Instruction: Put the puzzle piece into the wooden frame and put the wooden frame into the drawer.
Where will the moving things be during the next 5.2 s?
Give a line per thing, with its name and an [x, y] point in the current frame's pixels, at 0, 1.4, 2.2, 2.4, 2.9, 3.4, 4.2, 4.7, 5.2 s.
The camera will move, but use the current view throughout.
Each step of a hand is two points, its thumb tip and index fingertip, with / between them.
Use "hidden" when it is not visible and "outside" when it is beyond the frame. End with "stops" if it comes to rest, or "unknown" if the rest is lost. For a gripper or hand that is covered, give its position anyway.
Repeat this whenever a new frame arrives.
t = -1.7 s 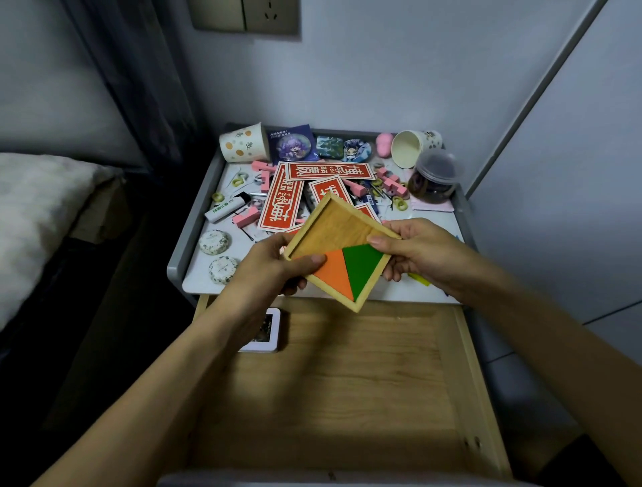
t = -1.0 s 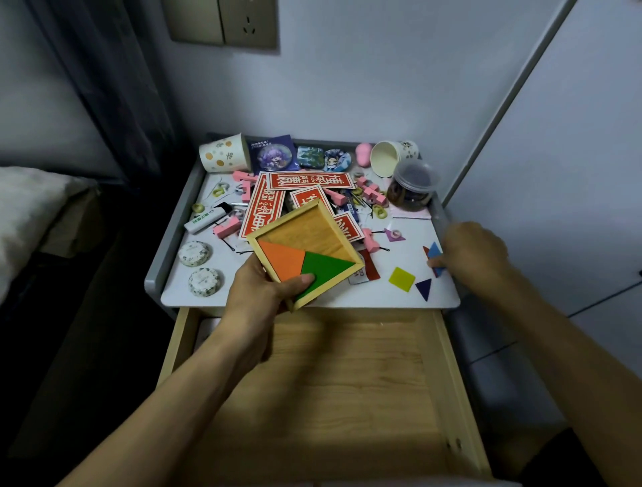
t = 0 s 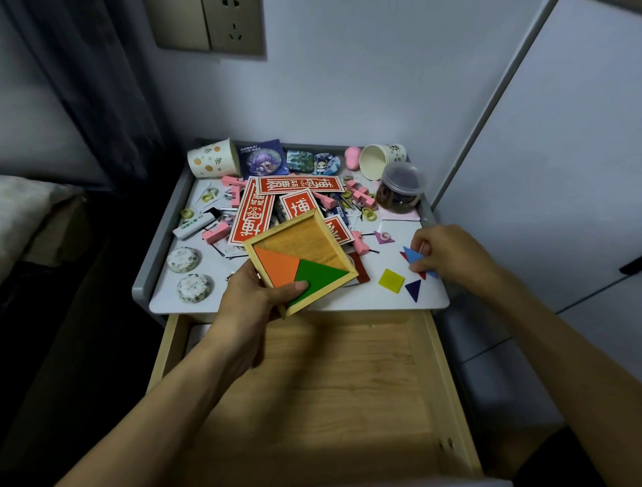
wooden tangram frame: [300, 261] [329, 288] [332, 292] [333, 294] [337, 316] [320, 316] [313, 312] [309, 307] [308, 308]
blue parallelogram puzzle piece: [417, 260] [356, 271] [327, 272] [330, 275] [331, 285] [311, 286] [304, 282] stops
dark purple triangle puzzle piece: [413, 289] [352, 295] [365, 309] [366, 312] [367, 338] [354, 333] [347, 327] [344, 322] [342, 322]
pink triangle puzzle piece: [383, 238] [383, 238] [383, 238] [383, 238] [383, 238] [383, 238] [383, 238] [382, 236] [385, 284]
left hand: [305, 288]/[292, 265] [325, 313]/[312, 271] [323, 317]/[319, 274] [322, 320]/[320, 275] [330, 308]/[332, 290] [300, 280]/[311, 281] [293, 277]/[304, 279] [299, 276]/[305, 278] [299, 277]/[302, 278]
right hand: [410, 268]/[412, 254] [344, 288]/[345, 285] [325, 276]/[317, 245] [328, 271]/[329, 239] [324, 281]/[329, 275] [360, 234]/[357, 232] [391, 226]/[392, 223] [378, 238]/[385, 231] [380, 290]/[390, 274]

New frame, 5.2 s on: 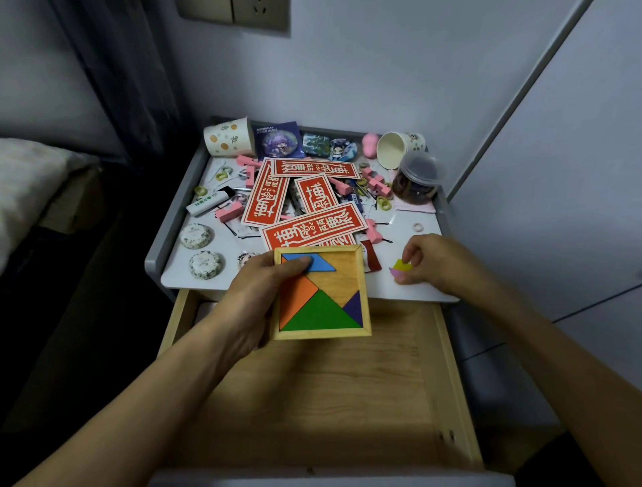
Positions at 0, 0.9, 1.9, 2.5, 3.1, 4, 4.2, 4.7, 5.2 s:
wooden tangram frame: [321, 291] [323, 290] [321, 284] [325, 286] [317, 281] [316, 288] [315, 285] [304, 274] [273, 297]
blue parallelogram puzzle piece: [314, 263] [308, 259] [305, 255] [307, 256] [301, 252] [304, 259] [301, 257] [287, 248] [263, 265]
dark purple triangle puzzle piece: [354, 307] [355, 303] [355, 296] [358, 301] [351, 292] [349, 303] [348, 300] [337, 286] [306, 318]
pink triangle puzzle piece: [397, 273] [347, 249] [334, 265] [319, 272] [317, 267] [313, 272] [311, 268] [298, 259] [272, 281]
yellow square puzzle piece: [402, 266] [341, 268] [339, 282] [342, 283] [335, 276] [336, 286] [334, 283] [322, 270] [293, 293]
red triangle puzzle piece: [432, 255] [432, 255] [432, 255] [432, 255] [429, 258] [341, 262] [337, 258] [322, 241] [299, 270]
left hand: [313, 260]/[316, 260] [312, 263]/[313, 256] [304, 255]/[308, 248] [301, 252]/[310, 248] [313, 259]/[310, 251] [327, 279]/[309, 251] [323, 276]/[307, 250] [308, 268]/[293, 245] [278, 308]/[271, 265]
right hand: [392, 280]/[402, 264] [341, 260]/[343, 253] [333, 263]/[325, 255] [322, 259]/[324, 253] [417, 249]/[425, 234] [332, 257]/[335, 248] [332, 244]/[339, 230] [323, 248]/[320, 255] [299, 291]/[294, 289]

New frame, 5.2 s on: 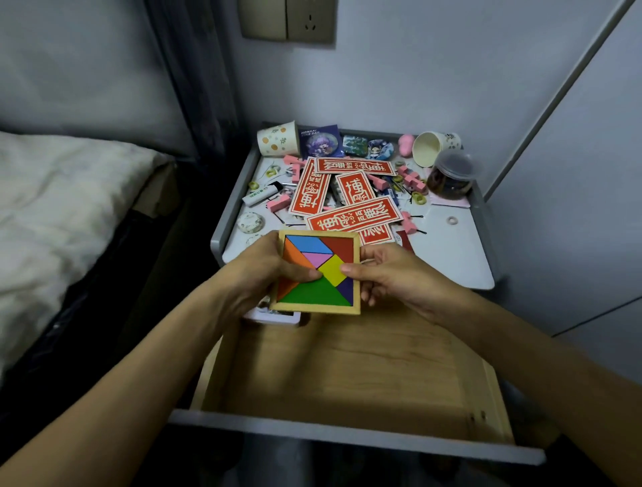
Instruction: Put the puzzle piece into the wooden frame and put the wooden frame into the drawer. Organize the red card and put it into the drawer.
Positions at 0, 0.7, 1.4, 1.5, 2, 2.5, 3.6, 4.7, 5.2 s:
wooden tangram frame: [318, 271] [272, 361] [263, 362] stops
blue parallelogram puzzle piece: [309, 244] [270, 340] [259, 339] stops
dark purple triangle puzzle piece: [347, 289] [289, 378] [281, 376] stops
pink triangle puzzle piece: [317, 258] [273, 352] [262, 350] stops
yellow square puzzle piece: [334, 270] [283, 361] [273, 360] stops
red triangle puzzle piece: [342, 247] [293, 343] [282, 341] stops
red card with white characters: [355, 166] [355, 166] [355, 166] [355, 166] [355, 166] [355, 166] [355, 166] [355, 166] [343, 176]
red card with white characters: [310, 190] [310, 190] [310, 190] [310, 190] [310, 190] [312, 189] [293, 205] [319, 237] [278, 243]
red card with white characters: [354, 217] [354, 217] [354, 217] [354, 217] [354, 217] [346, 224] [374, 190] [347, 222] [266, 198]
red card with white characters: [356, 190] [356, 190] [356, 190] [356, 190] [356, 190] [356, 190] [363, 220] [366, 193] hidden
left hand: [323, 280]/[315, 247] [211, 315]/[218, 313] [224, 312]/[226, 315] [222, 314]/[224, 317] [265, 259]/[259, 257] [314, 189]/[297, 176] [290, 198]/[279, 190] [330, 218]/[331, 215] [263, 191]/[267, 190]
right hand: [340, 268]/[335, 268] [288, 362]/[289, 364] [288, 346]/[292, 357] [284, 347]/[291, 353] [312, 295]/[319, 299] [350, 231]/[365, 179] [382, 187]/[381, 187] [353, 217]/[359, 205] [333, 186]/[334, 150]

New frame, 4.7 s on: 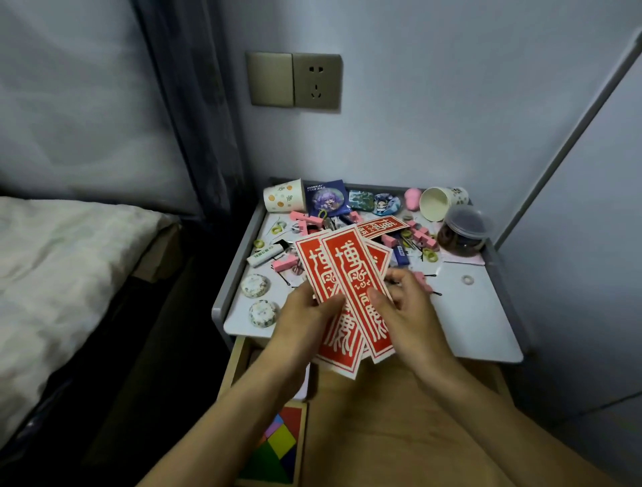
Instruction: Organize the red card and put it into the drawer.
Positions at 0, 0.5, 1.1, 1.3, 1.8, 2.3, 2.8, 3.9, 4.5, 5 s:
red card with white characters: [379, 227] [352, 234] [345, 214] [347, 265] [350, 321] [383, 312] [387, 292] [381, 296] [355, 307] [329, 420]
red card with white characters: [329, 301] [282, 308] [290, 300] [315, 318] [332, 264] hidden hidden hidden hidden hidden
red card with white characters: [359, 289] [273, 264] [284, 260] [302, 264] hidden hidden hidden hidden hidden hidden
left hand: [342, 288]/[342, 282] [271, 259]/[275, 256] [279, 252]/[289, 252] [305, 266]/[326, 272] [351, 302]/[357, 287] [390, 330]/[397, 328] [365, 329]/[365, 341] [363, 318]/[358, 328] [344, 310]/[338, 318] [263, 348]/[247, 354]
right hand: [366, 285]/[372, 272] [343, 247]/[343, 210] [363, 211]/[342, 197] [353, 281]/[332, 259] [381, 274]/[380, 245] [397, 268]/[409, 234] [391, 261]/[408, 245] [381, 286]/[410, 248] [371, 300]/[385, 274] [345, 409]/[343, 422]

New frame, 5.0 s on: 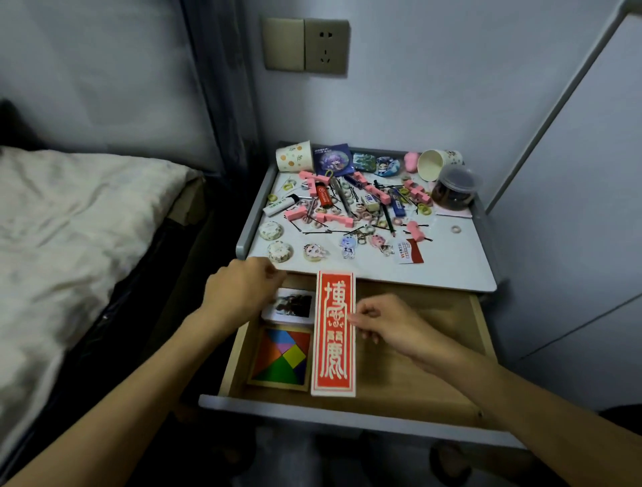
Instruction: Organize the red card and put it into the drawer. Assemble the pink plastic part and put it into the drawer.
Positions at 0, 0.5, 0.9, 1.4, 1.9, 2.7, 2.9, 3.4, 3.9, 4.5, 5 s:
pink notched plastic bar: [334, 218] [334, 218] [334, 218] [334, 218] [342, 219] [302, 197] [276, 205] [271, 200] [332, 229] [356, 242] [355, 243]
pink notched plastic bar: [377, 193] [377, 193] [377, 193] [377, 193] [378, 192] [367, 174] [336, 158] [319, 167] [363, 213] [380, 230] [383, 232]
pink notched plastic bar: [314, 177] [314, 177] [314, 177] [314, 177] [314, 177] [314, 177] [314, 177] [311, 173] [338, 210] [356, 221] [357, 224]
left hand: [281, 273]/[267, 280] [275, 294]/[269, 292] [277, 293]/[271, 291] [286, 259]/[287, 257] [340, 208]/[343, 201] [304, 193]/[301, 196] [278, 205]/[279, 204] [263, 191]/[268, 180] [317, 214]/[322, 217] [341, 216]/[351, 224] [336, 221]/[350, 229]
right hand: [348, 319]/[346, 329] [340, 330]/[340, 337] [338, 332]/[344, 331] [351, 295]/[353, 298] [391, 191]/[388, 191] [376, 175]/[374, 177] [336, 172]/[336, 161] [318, 175]/[322, 167] [352, 217]/[350, 222] [368, 232]/[369, 241] [369, 237]/[363, 232]

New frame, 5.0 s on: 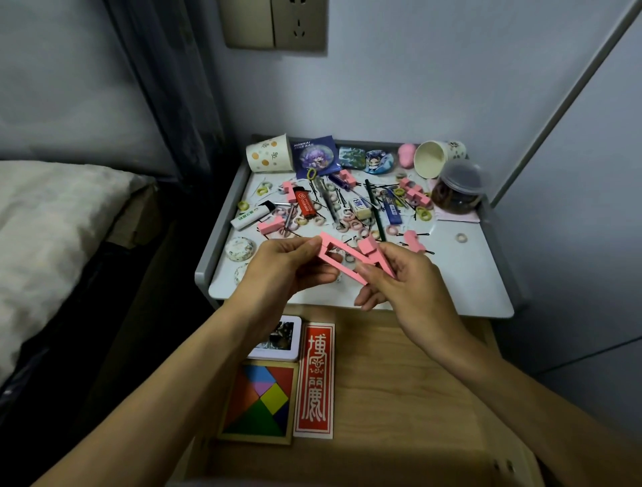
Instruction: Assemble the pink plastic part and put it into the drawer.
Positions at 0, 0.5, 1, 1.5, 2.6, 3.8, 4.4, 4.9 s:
pink notched plastic bar: [342, 268] [344, 269] [342, 275] [346, 277] [359, 306] [343, 284] [342, 286] [335, 286]
pink notched plastic bar: [377, 256] [382, 258] [378, 262] [393, 255] [361, 273] [356, 261] [354, 262] [348, 274]
pink notched plastic bar: [343, 246] [347, 250] [344, 255] [351, 258] hidden [349, 269] [349, 271] [345, 274]
left hand: [316, 242]/[334, 251] [319, 249]/[328, 245] [327, 253]/[323, 253] [330, 255]/[333, 252] [349, 279]/[349, 272] [330, 259]/[337, 255] [329, 259]/[336, 258] [316, 263]/[322, 265]
right hand: [359, 264]/[351, 257] [364, 268]/[357, 258] [361, 268]/[351, 260] [375, 257]/[365, 248] [352, 290]/[345, 253] [349, 298]/[353, 235] [349, 304]/[353, 242] [344, 296]/[348, 258]

